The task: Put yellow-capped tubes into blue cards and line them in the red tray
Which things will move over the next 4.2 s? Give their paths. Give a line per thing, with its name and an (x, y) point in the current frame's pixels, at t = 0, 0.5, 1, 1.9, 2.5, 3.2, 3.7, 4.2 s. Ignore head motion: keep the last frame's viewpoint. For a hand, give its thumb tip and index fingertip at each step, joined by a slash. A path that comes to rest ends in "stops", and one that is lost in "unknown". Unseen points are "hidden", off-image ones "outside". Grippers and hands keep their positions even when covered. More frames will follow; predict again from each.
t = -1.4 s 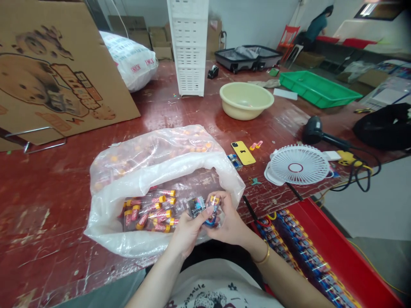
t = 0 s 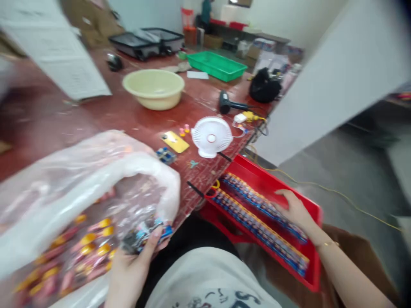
stack of blue cards: (145, 235) (72, 270) (94, 250) (96, 240) (103, 243) (117, 234) (154, 223) hidden
yellow-capped pink tube: hidden hidden (134, 204) (116, 231) (133, 220) (143, 213) (309, 224) (300, 225)
blue packaging card: hidden hidden hidden (105, 250) (124, 234) (136, 222) (308, 226) (298, 228)
left hand: (163, 226)/(158, 220) (89, 258)/(98, 256) (111, 237)/(118, 234) (110, 223)/(126, 218) (121, 229)/(130, 225) (129, 225)/(137, 217) (170, 217)/(167, 210) unknown
right hand: (271, 205)/(273, 196) (102, 211)/(96, 208) (136, 207)/(124, 202) (112, 259)/(111, 226) (137, 243)/(126, 215) (141, 237)/(139, 208) (305, 228)/(310, 216) (297, 221)/(302, 206)

